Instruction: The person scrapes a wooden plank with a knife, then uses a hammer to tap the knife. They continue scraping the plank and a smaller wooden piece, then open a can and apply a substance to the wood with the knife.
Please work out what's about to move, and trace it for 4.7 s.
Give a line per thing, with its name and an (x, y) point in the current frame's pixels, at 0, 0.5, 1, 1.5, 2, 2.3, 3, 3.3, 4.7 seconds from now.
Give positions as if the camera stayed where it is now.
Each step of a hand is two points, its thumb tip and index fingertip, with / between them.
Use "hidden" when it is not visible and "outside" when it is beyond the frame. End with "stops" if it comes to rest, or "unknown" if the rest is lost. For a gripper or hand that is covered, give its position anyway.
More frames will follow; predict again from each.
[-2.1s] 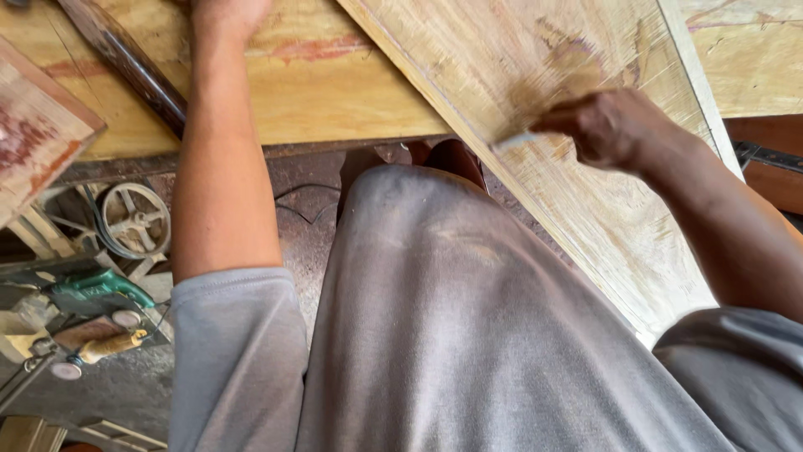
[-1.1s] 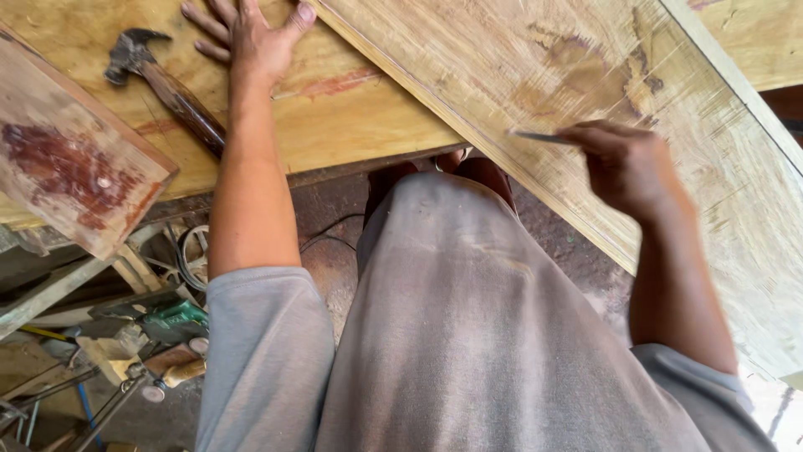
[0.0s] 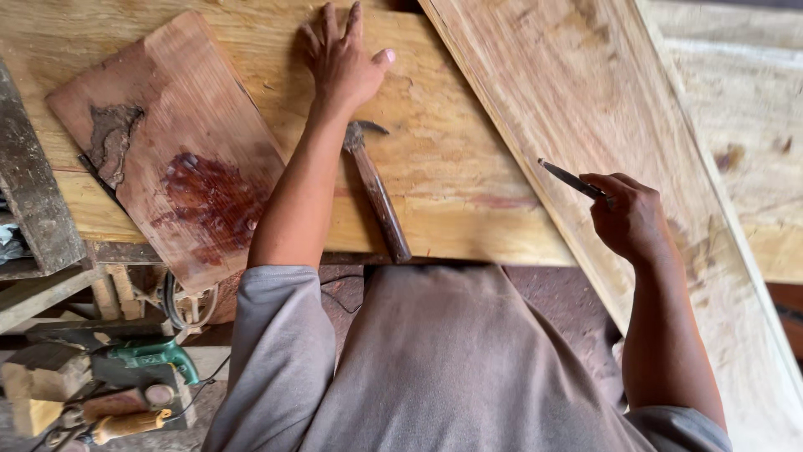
small metal knife: (578, 185) (487, 59) (483, 171) (285, 221) (223, 205) (228, 232) (414, 98) (382, 59) (373, 46)
left hand: (390, 53)/outside (385, 90)/(356, 22) (330, 75)/(302, 40) (152, 280)/(130, 276) (157, 264)/(152, 258) (158, 260)/(146, 258) (310, 39)/(267, 12) (340, 52)/(281, 24) (345, 71)/(283, 23)
right hand: (601, 199)/(583, 175) (517, 78)/(496, 53) (496, 184)/(483, 166) (313, 221)/(284, 214) (243, 204)/(218, 198) (257, 242)/(229, 230) (435, 122)/(420, 100) (409, 68)/(388, 59) (409, 55)/(388, 54)

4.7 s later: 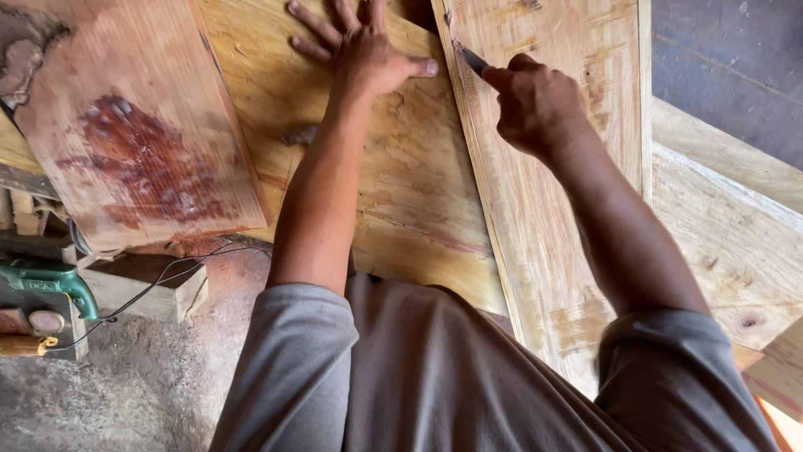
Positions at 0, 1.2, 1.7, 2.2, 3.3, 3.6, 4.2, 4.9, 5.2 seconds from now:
small metal knife: (477, 63) (470, 38) (471, 30) (470, 1) outside outside outside (469, 47) (486, 106)
left hand: (434, 79)/outside (437, 79)/outside (438, 83)/outside (435, 86)/outside (435, 86)/(374, 1) stops
right hand: (516, 92)/(489, 75) (495, 69)/(477, 46) (494, 54)/(478, 43) (496, 20)/(488, 21) (484, 20)/(460, 17) (507, 22)/(474, 1) (515, 18)/outside (528, 79)/(484, 63) (523, 126)/(481, 102)

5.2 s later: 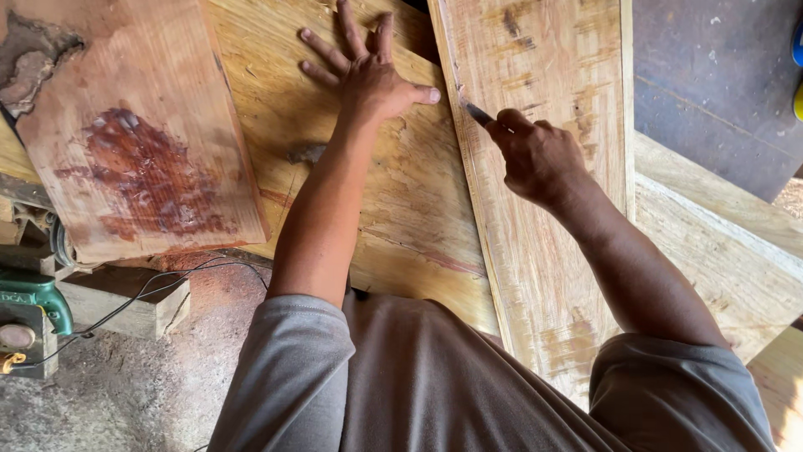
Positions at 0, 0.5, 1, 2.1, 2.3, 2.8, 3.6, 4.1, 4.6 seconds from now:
small metal knife: (483, 118) (481, 35) (472, 81) (481, 29) (483, 19) (510, 71) (506, 136) outside outside
right hand: (518, 140)/(479, 114) (507, 47)/(485, 34) (524, 92)/(491, 86) outside (526, 22)/(473, 3) (547, 75)/(510, 67) (539, 129)/(501, 122) (490, 7)/outside (505, 20)/outside

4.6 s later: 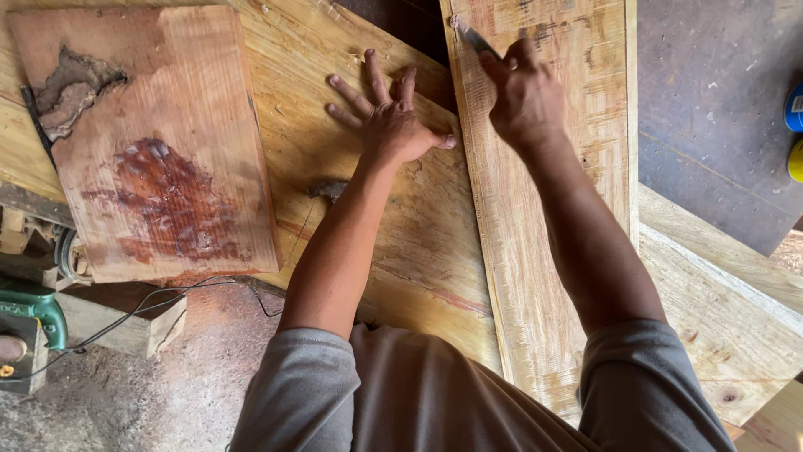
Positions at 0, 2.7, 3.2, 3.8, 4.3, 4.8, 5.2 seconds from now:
small metal knife: (481, 45) (513, 158) (490, 112) outside outside (451, 27) (446, 26)
left hand: (452, 143)/(404, 65) (465, 147)/(473, 79) (422, 146)/(409, 74) (420, 102)/(398, 22) (425, 103)/(403, 24) (425, 104)/(403, 28) (424, 107)/(405, 32)
right hand: (516, 73)/(487, 45) (508, 197)/(527, 159) (501, 139)/(494, 105) (507, 21)/outside (471, 15)/(442, 3) (479, 37)/(460, 36) (477, 49)/(455, 39)

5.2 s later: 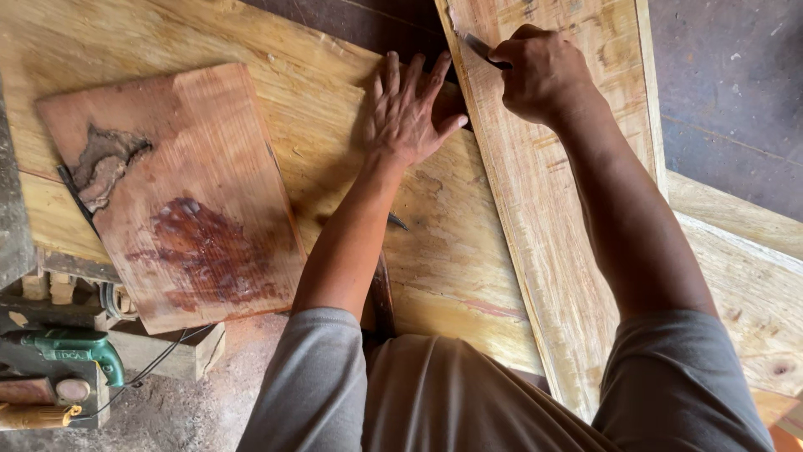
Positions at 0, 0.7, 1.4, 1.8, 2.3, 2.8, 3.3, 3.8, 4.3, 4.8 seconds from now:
small metal knife: (483, 50) (482, 10) (471, 40) (476, 35) (496, 30) (488, 33) (481, 36) (502, 19) (476, 19) outside
right hand: (514, 69)/(491, 61) (529, 32)/(492, 25) (503, 47)/(478, 40) (517, 49)/(489, 44) (528, 48)/(508, 47) (544, 62)/(503, 57) (520, 34)/(487, 27) (532, 29)/(509, 30) (515, 43)/(488, 20) (521, 32)/(474, 9)

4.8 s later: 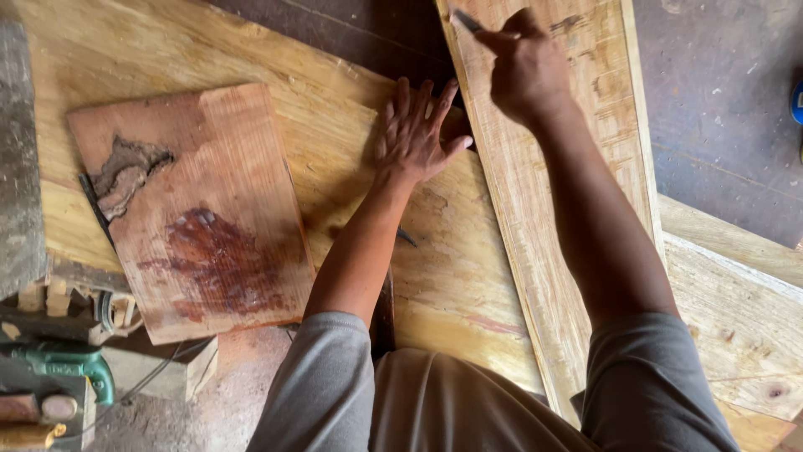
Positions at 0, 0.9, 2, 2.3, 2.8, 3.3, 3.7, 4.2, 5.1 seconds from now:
small metal knife: (473, 25) (492, 34) (493, 67) (487, 15) (492, 26) (464, 26) (471, 10) (473, 11) (475, 2)
right hand: (523, 63)/(482, 41) (522, 54)/(492, 47) (545, 74)/(506, 60) (524, 32)/(499, 20) (521, 41)/(496, 33) (497, 56)/(475, 29) (503, 44)/(482, 17) (510, 33)/(486, 20) (513, 16)/(480, 1)

